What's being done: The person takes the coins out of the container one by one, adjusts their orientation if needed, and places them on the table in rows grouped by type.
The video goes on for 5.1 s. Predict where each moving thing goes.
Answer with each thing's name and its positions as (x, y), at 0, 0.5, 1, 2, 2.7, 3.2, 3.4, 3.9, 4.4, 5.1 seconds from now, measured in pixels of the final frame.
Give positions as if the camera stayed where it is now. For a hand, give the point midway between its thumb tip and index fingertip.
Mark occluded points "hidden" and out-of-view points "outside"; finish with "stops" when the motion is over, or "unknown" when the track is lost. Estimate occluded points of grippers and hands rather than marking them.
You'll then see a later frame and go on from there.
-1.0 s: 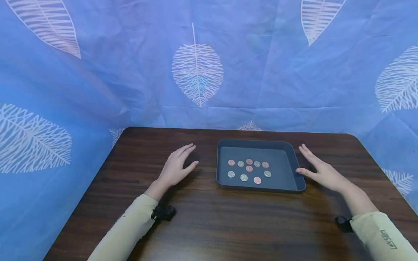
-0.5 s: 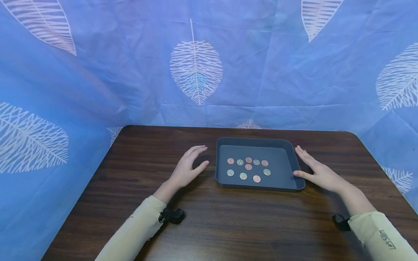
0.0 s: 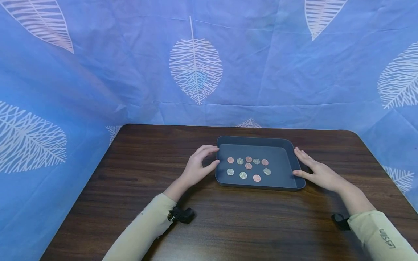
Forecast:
left hand: (224, 155) (237, 160) (241, 163) (239, 173) (239, 173) (239, 174) (239, 174) (239, 175) (237, 176) (238, 172)

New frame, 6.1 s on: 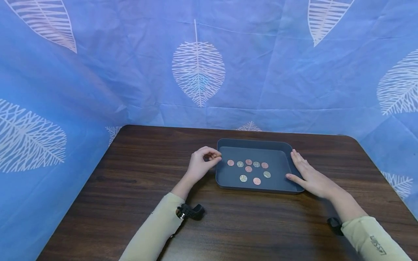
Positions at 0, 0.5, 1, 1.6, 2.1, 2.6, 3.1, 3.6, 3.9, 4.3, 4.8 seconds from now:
silver coin: (220, 158) (189, 150) (176, 151) (174, 154) stops
left hand: (226, 157) (194, 148) (181, 148) (179, 150) (179, 150) (179, 149) (200, 146) (237, 151) (243, 154) (241, 157) (240, 162)

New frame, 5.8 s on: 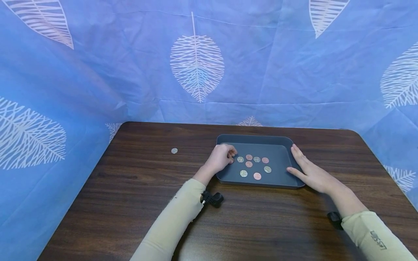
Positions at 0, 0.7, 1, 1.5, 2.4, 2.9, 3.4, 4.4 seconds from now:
copper coin: (232, 158) (235, 155) (233, 154) (204, 150) (172, 161) stops
left hand: (240, 157) (241, 154) (238, 153) (209, 149) (177, 158) stops

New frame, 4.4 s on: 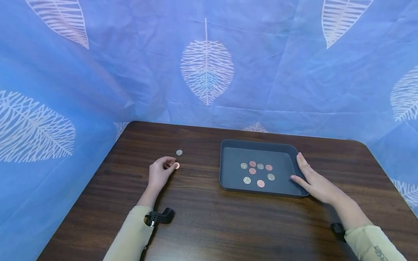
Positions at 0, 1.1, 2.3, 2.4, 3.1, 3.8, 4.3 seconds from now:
left hand: (181, 161) (181, 159) (254, 158) (253, 160) (251, 165) stops

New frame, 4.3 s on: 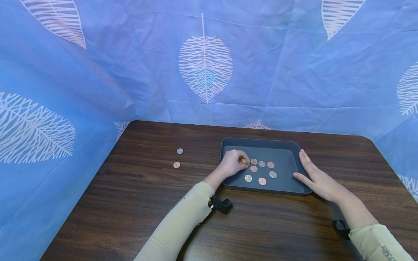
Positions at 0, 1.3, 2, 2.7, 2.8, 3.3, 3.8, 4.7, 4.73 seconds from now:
silver coin: (248, 165) (214, 142) (193, 150) (189, 151) stops
left hand: (254, 164) (218, 142) (198, 147) (194, 148) (194, 148) (194, 148) (192, 141) (244, 152) (246, 153)

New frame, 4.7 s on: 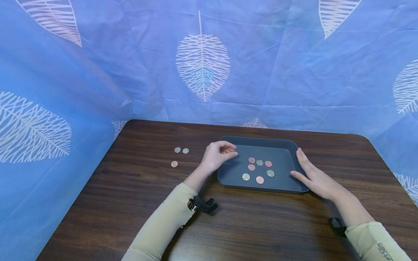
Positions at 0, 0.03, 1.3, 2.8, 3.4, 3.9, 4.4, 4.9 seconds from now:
silver coin: (246, 177) (246, 177) (246, 177) (250, 167) (234, 154) (219, 150) (205, 148) (198, 149)
left hand: (241, 151) (243, 152) (255, 175) (255, 167) (239, 153) (224, 148) (210, 147) (203, 148)

